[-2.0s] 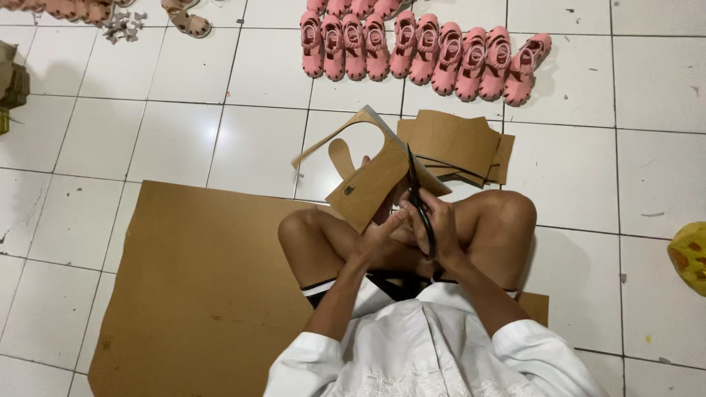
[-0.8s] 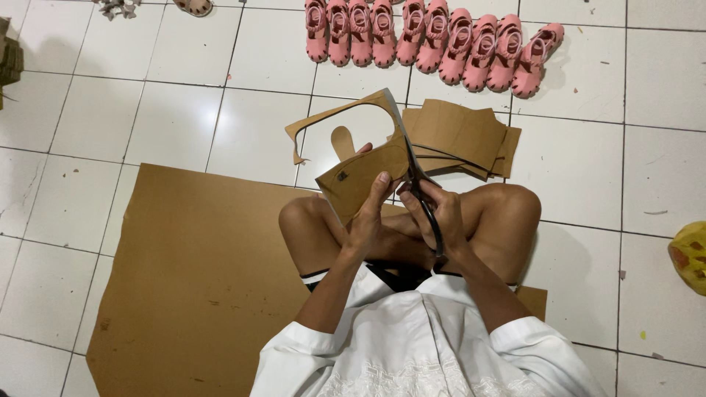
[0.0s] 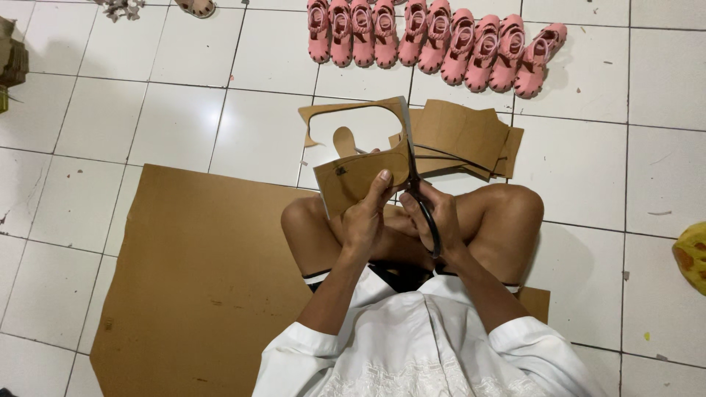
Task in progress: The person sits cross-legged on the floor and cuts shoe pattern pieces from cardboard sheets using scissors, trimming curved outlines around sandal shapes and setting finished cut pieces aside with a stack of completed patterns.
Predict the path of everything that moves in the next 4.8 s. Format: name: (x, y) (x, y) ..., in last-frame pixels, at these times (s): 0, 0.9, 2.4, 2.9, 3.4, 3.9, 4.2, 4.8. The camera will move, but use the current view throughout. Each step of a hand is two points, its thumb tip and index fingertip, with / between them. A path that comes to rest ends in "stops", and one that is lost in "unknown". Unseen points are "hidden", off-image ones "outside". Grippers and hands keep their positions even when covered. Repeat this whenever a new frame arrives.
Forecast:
black scissors: (417, 192) (417, 195) (416, 199) (415, 199) (413, 202) (416, 204) (416, 204) (410, 208)
cardboard sheet with cutouts: (362, 158) (368, 153) (387, 139) (387, 139) (388, 150) (391, 161) (402, 161) (404, 163)
left hand: (383, 175)/(379, 158) (380, 178)/(382, 163) (385, 171)/(384, 173) (384, 170)/(382, 166) (380, 164)/(376, 167) (384, 169)/(381, 167) (383, 167)/(376, 157) (372, 165)/(366, 155)
right hand: (403, 194)/(401, 194) (403, 198)/(402, 188) (403, 204)/(403, 204) (403, 206)/(403, 205) (401, 208)/(403, 207) (404, 211)/(405, 205) (405, 214)/(406, 211) (403, 221)/(400, 205)

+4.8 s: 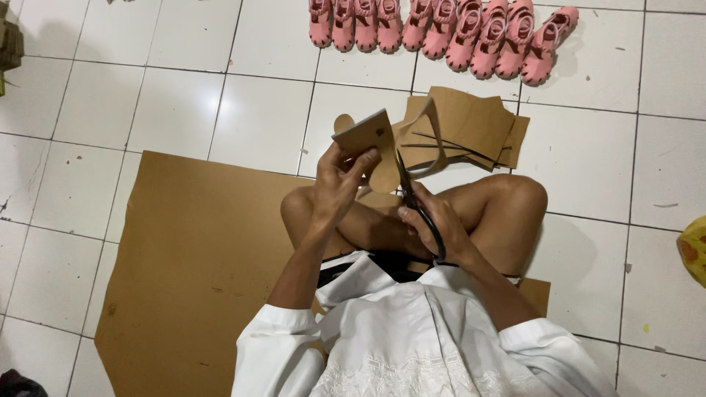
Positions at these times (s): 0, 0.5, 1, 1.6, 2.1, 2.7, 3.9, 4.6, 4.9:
black scissors: (411, 198) (422, 207) (421, 207) (424, 208) (427, 210) (428, 209) (421, 202) stops
cardboard sheet with cutouts: (406, 152) (424, 193) (421, 170) (438, 219) (454, 221) (450, 206) (434, 188) (434, 185) (429, 185)
cardboard insole with dark mark: hidden (384, 164) (383, 164) (391, 175) (395, 181) (397, 193) (391, 200) (386, 204) (379, 203)
left hand: (373, 154)/(368, 143) (388, 166)/(383, 153) (387, 167)/(383, 152) (388, 164)/(388, 156) (394, 169)/(394, 163) (398, 179)/(398, 165) (397, 173)/(397, 166) (401, 182)/(402, 174) (392, 186)/(390, 181)
right hand: (403, 211)/(401, 196) (404, 206)/(401, 182) (407, 207)/(405, 186) (415, 207)/(407, 196) (412, 204)/(404, 193) (414, 202)/(405, 188) (412, 209)/(418, 209) (412, 212)/(416, 207) (413, 214)/(414, 201)

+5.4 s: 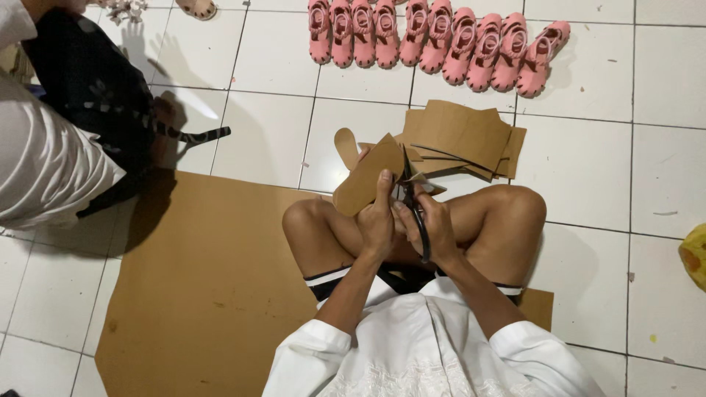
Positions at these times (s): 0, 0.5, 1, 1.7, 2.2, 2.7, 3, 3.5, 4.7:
cardboard sheet with cutouts: (414, 179) (381, 158) (387, 158) (389, 150) (400, 180) (410, 164) (412, 179) (415, 184) (411, 201)
left hand: (385, 176)/(368, 153) (389, 183)/(371, 161) (387, 183)/(374, 160) (387, 185)/(378, 162) (379, 176)/(372, 154) (383, 187)/(377, 165) (384, 188)/(379, 165) (385, 189)/(382, 167) (381, 184)/(386, 182)
right hand: (399, 201)/(404, 200) (401, 197)/(402, 198) (403, 200)/(401, 198) (402, 203)/(402, 205) (403, 214)/(393, 200) (397, 205)/(402, 205) (398, 205)/(402, 206) stops

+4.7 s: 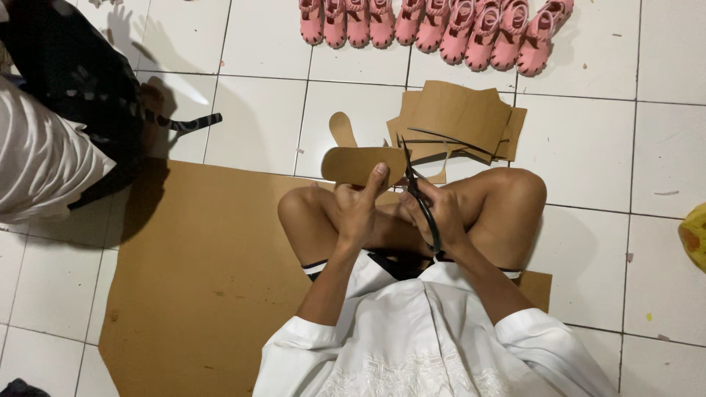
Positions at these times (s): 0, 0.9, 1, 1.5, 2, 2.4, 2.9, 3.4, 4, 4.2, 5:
black scissors: (415, 190) (415, 192) (415, 192) (414, 193) (416, 197) (416, 197) (416, 198) (417, 199) (436, 181) (433, 180) (439, 184)
cardboard sheet with cutouts: (410, 185) (404, 195) (404, 195) (398, 198) (396, 201) (393, 202) (393, 205) (390, 208) stops
cardboard insole with dark mark: (363, 165) (363, 164) (363, 163) (367, 165) (367, 162) (368, 159) (369, 157) (368, 155) (375, 187) (394, 194) (391, 189)
left hand: (380, 169)/(385, 167) (382, 171)/(384, 169) (381, 171)/(381, 166) (384, 175)/(381, 172) (386, 173)/(385, 171) (386, 174)/(382, 175) (384, 173)/(382, 168) (384, 174)/(380, 170) (391, 178)/(383, 156) (402, 197)/(397, 180) (394, 185)/(393, 172)
right hand: (401, 194)/(400, 190) (404, 199)/(406, 195) (402, 199)/(410, 203) (401, 203)/(410, 204) (402, 206)/(409, 202) (400, 208)/(401, 206) (403, 210)/(402, 196) (406, 211)/(409, 207) (422, 187)/(416, 180) (408, 203)/(410, 183) (417, 190)/(418, 179)

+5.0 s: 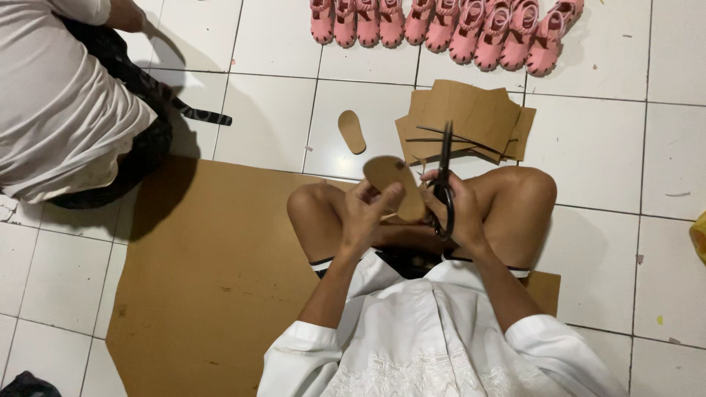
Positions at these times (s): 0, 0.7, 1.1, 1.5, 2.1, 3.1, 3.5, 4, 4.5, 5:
black scissors: (443, 183) (469, 232) (461, 222) (457, 193) (478, 198) (481, 193) (457, 186) (426, 209) stops
cardboard sheet with cutouts: (397, 219) (400, 213) (391, 191) (370, 202) (390, 175) (435, 159) (391, 157) (355, 147) (351, 153) (354, 159)
cardboard insole with dark mark: (395, 187) (375, 133) stops
plain cardboard insole: (352, 131) (352, 131) (352, 131) (352, 131) (346, 124) (338, 130) (328, 134) stops
left hand: (398, 184)/(398, 170) (410, 202)/(381, 190) (386, 185)/(379, 167) (389, 181)/(393, 174) (375, 155)/(351, 98) (374, 142)/(358, 130) (409, 174)/(408, 165) (383, 165)/(376, 148) (383, 170)/(377, 153) (384, 172)/(378, 152)
right hand: (422, 189)/(423, 178) (448, 226)/(450, 225) (445, 210)/(446, 208) (432, 191)/(437, 179) (456, 187)/(462, 176) (459, 184)/(467, 173) (430, 188)/(442, 173) (416, 217)/(418, 200) (409, 219)/(412, 202) (414, 218)/(416, 215)

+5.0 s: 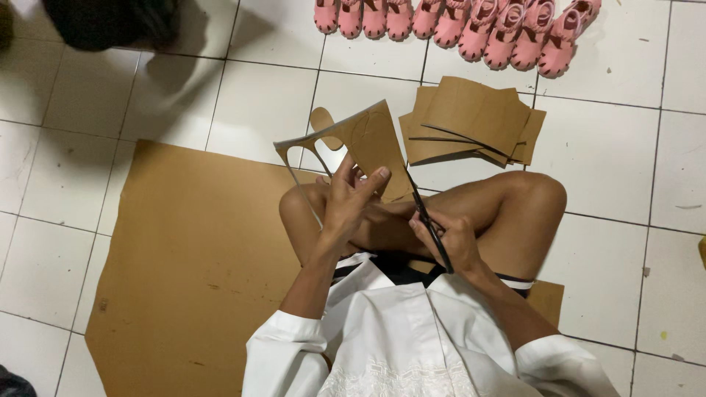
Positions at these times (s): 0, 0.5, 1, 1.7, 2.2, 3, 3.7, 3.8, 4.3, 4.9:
black scissors: (425, 216) (428, 217) (430, 220) (435, 226) (433, 229) (433, 221) stops
cardboard sheet with cutouts: (356, 152) (366, 166) (369, 168) (379, 184) (380, 182) (380, 192) (381, 196) (382, 197) (383, 199) (379, 203)
left hand: (384, 171)/(378, 149) (394, 184)/(387, 161) (398, 186)/(391, 162) (396, 184)/(386, 179) (393, 178)/(385, 174) (397, 188)/(396, 182) (398, 187)/(398, 190) (398, 187)/(397, 194) (401, 193)/(394, 202) (401, 198)/(378, 214)
right hand: (413, 222)/(416, 219) (412, 216)/(415, 212) (417, 220)/(416, 212) (418, 221)/(417, 213) (415, 222)/(417, 212) (414, 218)/(418, 216) (413, 216)/(414, 192) (414, 217)/(414, 196) (417, 216)/(416, 194) (420, 220)/(417, 208)

